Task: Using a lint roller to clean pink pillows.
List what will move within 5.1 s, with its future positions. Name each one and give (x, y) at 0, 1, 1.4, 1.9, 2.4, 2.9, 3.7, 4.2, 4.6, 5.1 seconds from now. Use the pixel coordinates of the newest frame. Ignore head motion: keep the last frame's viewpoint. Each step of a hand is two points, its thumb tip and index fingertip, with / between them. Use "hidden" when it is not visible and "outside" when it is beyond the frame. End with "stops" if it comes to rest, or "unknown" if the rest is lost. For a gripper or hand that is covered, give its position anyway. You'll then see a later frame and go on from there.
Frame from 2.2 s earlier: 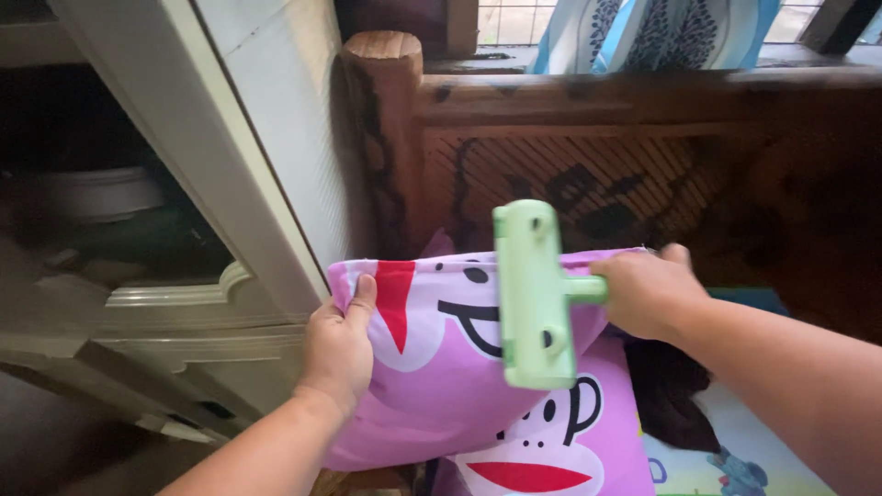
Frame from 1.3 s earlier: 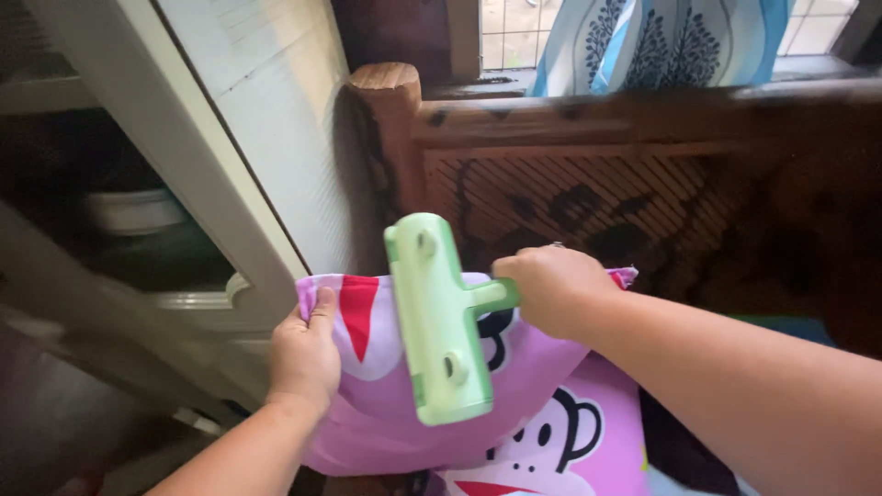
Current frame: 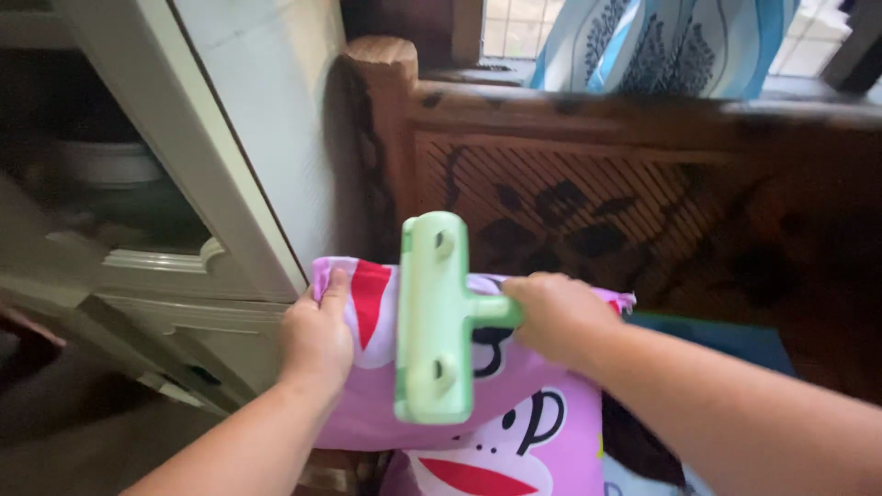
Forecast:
green lint roller: (438, 314) (417, 298) (505, 321) (641, 355) (515, 296) (560, 348) (499, 298) (522, 326) (618, 340) (439, 289)
pink monkey-print pillow with stars: (407, 375) (381, 361) (409, 354) (417, 353) (420, 353) (407, 352) (416, 358) (424, 357) (413, 350) (396, 354)
left hand: (342, 271)/(345, 299) (345, 235)/(373, 254) (337, 237)/(366, 252) (342, 238)/(372, 255) (352, 237)/(380, 253) (326, 239)/(351, 255) (342, 240)/(370, 257) (340, 236)/(367, 252) stops
right hand: (523, 339)/(515, 313) (502, 313)/(504, 298) (586, 345)/(577, 334) (741, 399)/(718, 374) (591, 328)/(591, 316) (634, 427)/(649, 385) (604, 278)/(615, 281) (626, 317)/(628, 328) (730, 336)/(749, 341) (531, 256)/(547, 254)

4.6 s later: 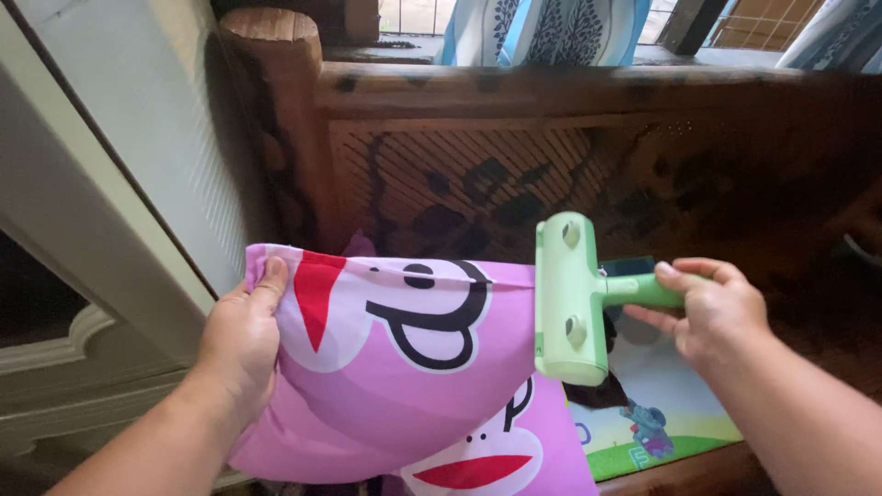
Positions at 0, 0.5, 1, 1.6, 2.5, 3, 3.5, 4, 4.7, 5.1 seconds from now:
green lint roller: (572, 296) (407, 295) (535, 284) (644, 272) (699, 220) (390, 320) (422, 337) (542, 282) (419, 345) (521, 311)
pink monkey-print pillow with stars: (389, 365) (369, 375) (378, 352) (431, 323) (461, 353) (424, 418) (391, 420) (405, 404) (397, 415) (406, 409)
left hand: (273, 260)/(306, 268) (268, 264)/(301, 274) (245, 255)/(275, 269) (589, 302)/(589, 200) (373, 324)/(354, 305) (320, 432)/(314, 369) (306, 415)/(308, 402) (302, 420)/(286, 417) stops
right hand: (662, 269)/(674, 268) (493, 239)/(505, 233) (612, 252)/(624, 250) (729, 257)/(748, 255) (813, 224)/(832, 222) (466, 230)/(477, 223) (464, 250)/(473, 241) (599, 224)/(612, 217) (466, 257)/(477, 250) (575, 252)/(586, 245)

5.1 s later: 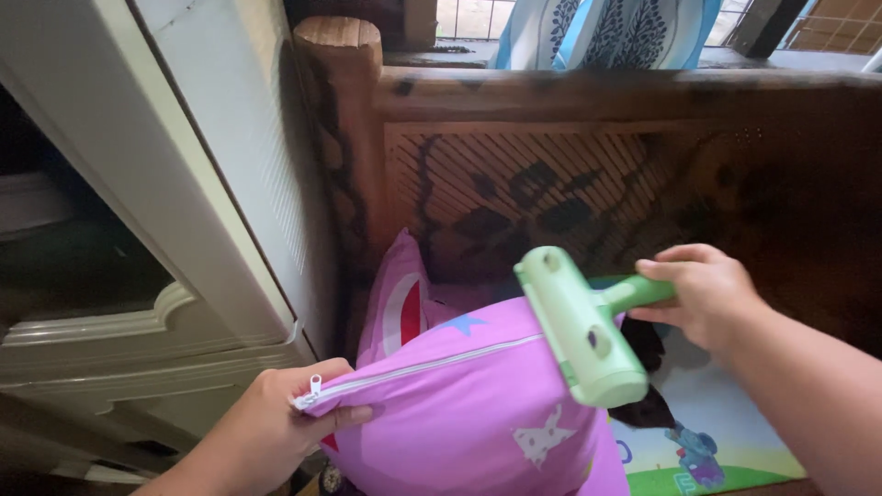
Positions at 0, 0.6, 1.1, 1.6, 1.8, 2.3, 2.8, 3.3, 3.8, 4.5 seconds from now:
green lint roller: (580, 321) (513, 294) (488, 343) (588, 326) (607, 332) (521, 301) (495, 349) (570, 325) (576, 315) (492, 349)
pink monkey-print pillow with stars: (469, 411) (469, 407) (464, 417) (480, 389) (482, 390) (479, 402) (474, 431) (480, 418) (486, 430) (482, 430)
left hand: (369, 412)/(353, 409) (366, 403)/(369, 386) (371, 406)/(365, 395) (396, 326)/(395, 313) (399, 319)/(409, 306) (400, 387)/(389, 365) (392, 410)/(382, 388) (357, 407)/(349, 398) (354, 421)/(359, 377) (359, 415)/(356, 408)
right hand: (644, 265)/(655, 258) (592, 217)/(607, 206) (546, 266)/(558, 257) (665, 277)/(678, 278) (686, 281)/(700, 279) (598, 232)/(605, 222) (555, 266)/(564, 259) (631, 260)/(640, 257) (635, 245)/(646, 237) (546, 281)/(552, 261)

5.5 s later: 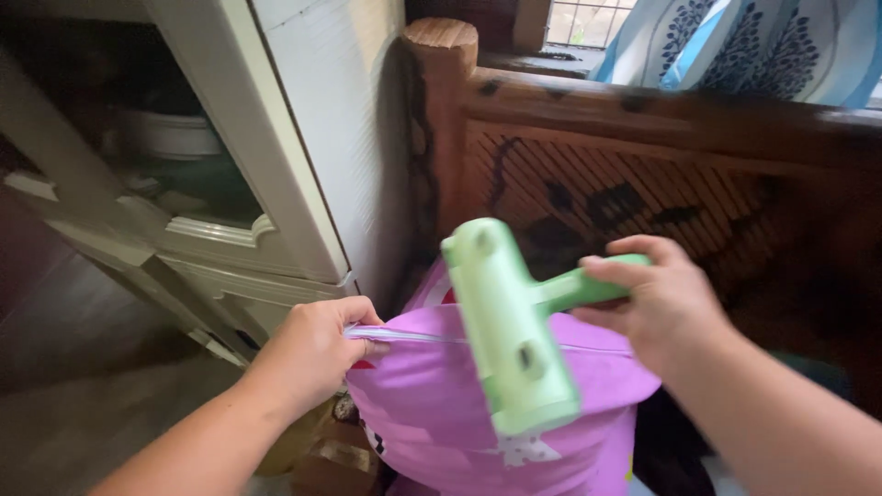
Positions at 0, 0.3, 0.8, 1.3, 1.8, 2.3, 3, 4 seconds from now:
green lint roller: (509, 321) (474, 347) (568, 345) (589, 359) (704, 378) (597, 382) (520, 325) (565, 377)
pink monkey-print pillow with stars: (482, 406) (474, 414) (488, 402) (474, 405) (518, 356) (507, 375) stops
left hand: (378, 344)/(380, 340) (362, 353)/(372, 342) (384, 353)/(384, 351) (411, 431)/(377, 354) (493, 286)/(501, 287) (442, 385)/(466, 311) (428, 394)/(467, 309) (430, 390)/(468, 305)
right hand: (600, 263)/(619, 243) (548, 290)/(565, 274) (647, 309)/(669, 302) (681, 357)/(700, 354) (756, 457)/(768, 437) (655, 461)/(668, 435) (559, 392)/(554, 344) (602, 452)/(600, 398)

